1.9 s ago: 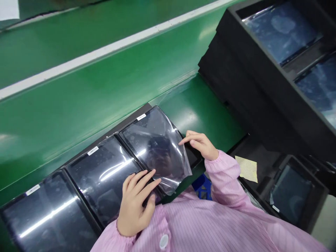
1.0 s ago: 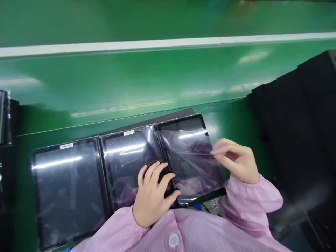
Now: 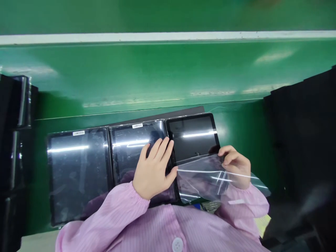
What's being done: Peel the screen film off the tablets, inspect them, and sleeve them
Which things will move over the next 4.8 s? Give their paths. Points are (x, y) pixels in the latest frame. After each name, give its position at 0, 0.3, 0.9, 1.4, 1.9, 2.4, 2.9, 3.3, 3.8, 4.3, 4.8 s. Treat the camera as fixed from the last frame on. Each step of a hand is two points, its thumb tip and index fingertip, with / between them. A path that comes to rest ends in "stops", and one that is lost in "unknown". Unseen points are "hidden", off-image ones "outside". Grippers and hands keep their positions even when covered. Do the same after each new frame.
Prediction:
black tablet with white label: (80, 175) (80, 175) (84, 173) (75, 184) (106, 186) (139, 187) (139, 190) (145, 193) (145, 189) (118, 209) (78, 191)
black tablet with white label: (138, 161) (138, 161) (138, 161) (140, 168) (142, 174) (144, 180) (144, 181) (147, 182) (152, 177) (142, 163) (128, 163)
black tablet with white label: (196, 155) (196, 155) (202, 165) (151, 184) (150, 175) (145, 186) (144, 187) (145, 190) (149, 187) (129, 169) (136, 177)
clear plastic screen film: (215, 179) (212, 176) (204, 160) (154, 178) (153, 172) hidden hidden hidden hidden hidden hidden
left hand: (176, 164)/(172, 142) (173, 169)/(163, 143) (70, 195)/(58, 197) (57, 201)/(62, 191) unknown
right hand: (220, 162)/(224, 166) (222, 155)/(224, 154) (226, 158)/(227, 161) (176, 175)/(182, 171) (162, 170)/(173, 170) (164, 171)/(169, 157) (158, 168)/(171, 153) (164, 165)/(172, 153) (167, 167)/(176, 149) (135, 193)/(144, 181) unknown

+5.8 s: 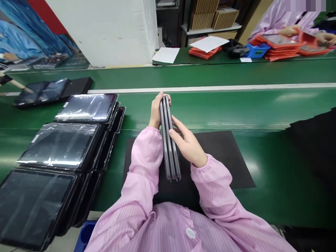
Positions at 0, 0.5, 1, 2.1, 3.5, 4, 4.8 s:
black tablet with white label: (166, 140) (167, 140) (171, 139) (175, 137) stops
black tablet with white label: (170, 139) (171, 138) (175, 138) (180, 136) (180, 140) stops
black tablet with white label: (174, 138) (175, 138) (179, 137) (184, 135) (184, 139) stops
left hand: (162, 91)/(170, 101) (160, 89)/(170, 101) (168, 88)/(174, 100) (161, 86)/(174, 101) (170, 85)/(178, 101) (172, 87)/(181, 100) (173, 89)/(182, 98)
right hand: (169, 130)/(169, 115) (171, 129)/(170, 114) (178, 125)/(172, 112) (181, 121)/(173, 116) (183, 122)/(177, 114) (179, 127)/(178, 113) (184, 126)/(178, 114)

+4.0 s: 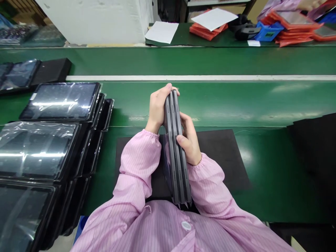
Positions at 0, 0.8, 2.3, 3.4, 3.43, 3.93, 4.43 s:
left hand: (168, 80)/(179, 98) (170, 83)/(180, 95) (172, 87)/(166, 98) (173, 87)/(167, 98) (173, 87)/(167, 98) (173, 87)/(166, 99) (173, 87)/(171, 99)
right hand: (176, 136)/(175, 114) (182, 134)/(175, 116) (183, 131)/(176, 116) (188, 131)/(177, 118) (188, 131)/(177, 118) (187, 129)/(177, 116) (186, 126)/(178, 116)

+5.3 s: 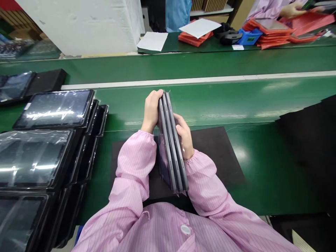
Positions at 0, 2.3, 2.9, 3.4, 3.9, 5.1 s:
black tablet with white label: (167, 143) (176, 152) (175, 152) (171, 155) (179, 162) (191, 177)
black tablet with white label: (173, 142) (182, 151) (181, 151) (178, 155) (186, 161) (199, 176)
black tablet with white label: (178, 141) (188, 151) (187, 151) (184, 154) (193, 161) (206, 175)
right hand: (176, 124)/(169, 114) (189, 129)/(182, 113) (186, 129)/(181, 113) (185, 135)/(181, 115) (195, 140)/(189, 117) (180, 171)/(184, 150)

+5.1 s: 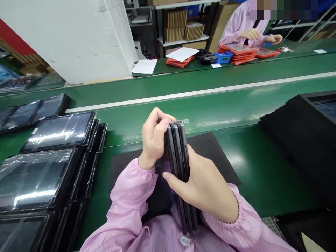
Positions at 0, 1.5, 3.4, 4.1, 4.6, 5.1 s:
black tablet with white label: (175, 175) (168, 177) (176, 157) (161, 161) (178, 154) (179, 151)
black tablet with white label: (182, 174) (174, 176) (186, 153) (169, 159) (192, 150) (195, 148)
black tablet with white label: (187, 172) (179, 175) (193, 152) (176, 158) (200, 149) (204, 146)
left hand: (168, 118)/(169, 126) (161, 114)/(162, 122) (162, 120)/(160, 132) unknown
right hand: (168, 173)/(171, 155) (166, 189)/(162, 159) (181, 197)/(178, 171) (171, 196)/(165, 170) (189, 195)/(191, 176) (193, 194)/(199, 177)

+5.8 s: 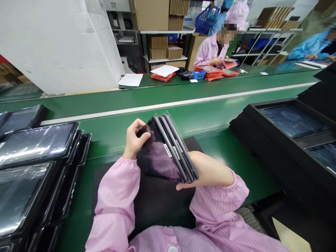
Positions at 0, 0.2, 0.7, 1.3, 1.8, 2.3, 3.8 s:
black tablet with white label: (161, 152) (161, 153) (151, 159) (155, 166) (163, 165) (166, 166) (163, 163)
black tablet with white label: (175, 148) (174, 150) (158, 157) (166, 163) (181, 160) (183, 162) (184, 162)
black tablet with white label: (181, 146) (180, 148) (164, 155) (173, 161) (187, 158) (189, 160) (190, 160)
left hand: (152, 133)/(144, 131) (150, 133)/(143, 131) (134, 128)/(145, 128) (141, 132)/(147, 130) (153, 133)/(151, 133) (159, 136)/(154, 135) (160, 139)/(154, 137)
right hand: (175, 190)/(180, 172) (174, 193)/(178, 173) (156, 202)/(161, 179) (166, 202)/(170, 190) (180, 151)/(171, 160) (181, 143)/(196, 163) (181, 147)/(170, 153)

